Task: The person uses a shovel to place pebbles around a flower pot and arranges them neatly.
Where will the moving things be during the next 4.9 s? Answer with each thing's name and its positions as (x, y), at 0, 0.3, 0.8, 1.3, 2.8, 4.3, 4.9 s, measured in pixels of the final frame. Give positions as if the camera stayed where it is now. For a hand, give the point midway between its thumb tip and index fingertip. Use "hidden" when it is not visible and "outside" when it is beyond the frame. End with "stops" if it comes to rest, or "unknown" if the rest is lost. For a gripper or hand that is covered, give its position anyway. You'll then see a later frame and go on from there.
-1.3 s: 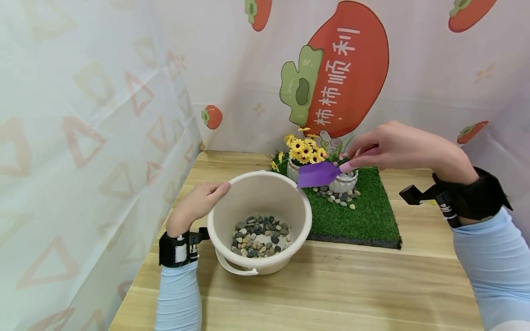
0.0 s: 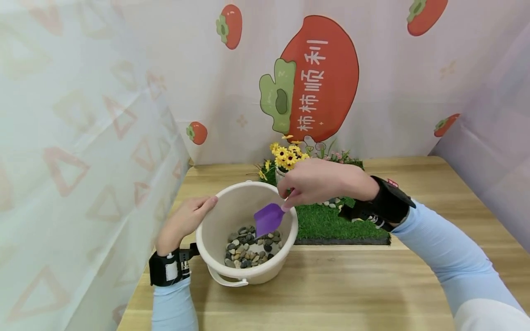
purple shovel with pink handle: (273, 216) (270, 217) (268, 219) (263, 224) (248, 230) (249, 247) (242, 238)
scoopful of pebbles: hidden hidden hidden hidden hidden (238, 257) (228, 248)
right hand: (282, 209) (278, 208) (273, 212) (265, 217) (250, 223) (251, 243) (248, 233)

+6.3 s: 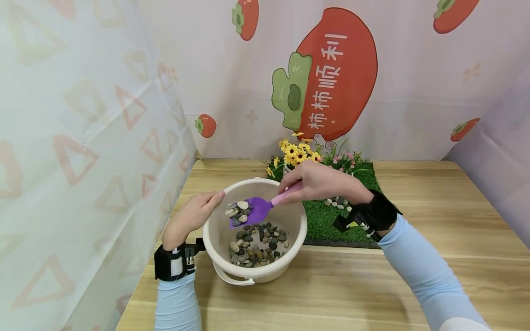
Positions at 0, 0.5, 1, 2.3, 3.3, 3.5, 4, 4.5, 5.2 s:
purple shovel with pink handle: (260, 208) (272, 196) (285, 185) (307, 175) (312, 183) (313, 185) (314, 189) (314, 194) (314, 193)
scoopful of pebbles: (239, 211) (252, 198) (265, 185) (288, 173) (295, 180) (296, 182) (299, 186) (300, 191) (301, 191)
right hand: (276, 204) (289, 194) (304, 183) (324, 175) (328, 183) (328, 184) (328, 189) (326, 193) (324, 191)

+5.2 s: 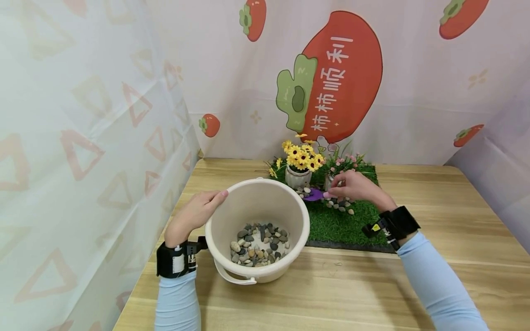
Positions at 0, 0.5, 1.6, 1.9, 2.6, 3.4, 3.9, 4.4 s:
purple shovel with pink handle: (316, 195) (317, 191) (329, 180) (330, 181) (328, 178) (319, 179) (304, 185) (293, 194)
right hand: (326, 193) (329, 190) (344, 180) (349, 179) (350, 172) (342, 172) (328, 179) (310, 187)

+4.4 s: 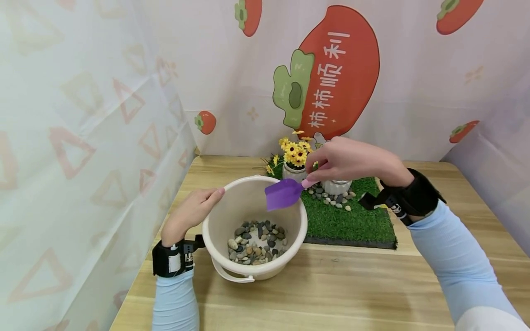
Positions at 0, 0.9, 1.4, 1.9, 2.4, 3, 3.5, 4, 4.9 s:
purple shovel with pink handle: (290, 191) (278, 209) (269, 219) (263, 227) (264, 228) (261, 230) (260, 233) (255, 235) (251, 237)
right hand: (306, 184) (285, 201) (276, 209) (265, 218) (265, 217) (263, 224) (266, 230) (265, 229) (258, 233)

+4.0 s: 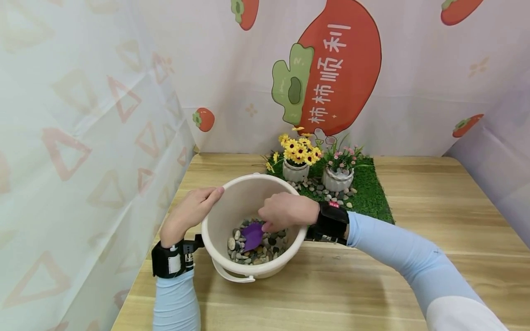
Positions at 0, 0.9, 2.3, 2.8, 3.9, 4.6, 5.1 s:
purple shovel with pink handle: (255, 234) (251, 236) (247, 231) (247, 225) (254, 218) (269, 198) (288, 179)
scoopful of pebbles: hidden (234, 243) (227, 238) (226, 229) (233, 219) (250, 199) (269, 179)
right hand: (265, 228) (258, 232) (262, 225) (263, 224) (272, 219) (290, 200) (310, 182)

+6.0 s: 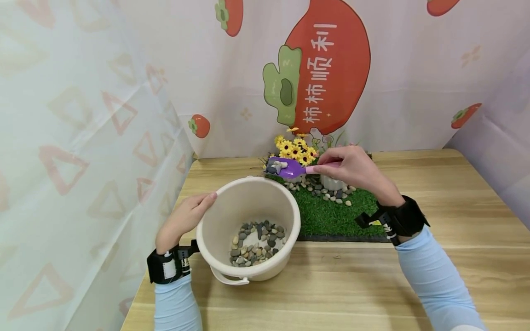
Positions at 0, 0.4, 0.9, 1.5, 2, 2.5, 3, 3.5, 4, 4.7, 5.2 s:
purple shovel with pink handle: (294, 169) (297, 172) (295, 180) (293, 183) (292, 184) (293, 185) (290, 184) (290, 185) (288, 184) (295, 187) (311, 186)
scoopful of pebbles: (277, 166) (280, 169) (281, 177) (283, 179) (282, 179) (283, 180) hidden hidden hidden hidden hidden
right hand: (313, 171) (315, 172) (311, 181) (305, 186) (303, 186) (304, 186) (302, 185) (302, 185) (302, 183) (311, 183) (326, 180)

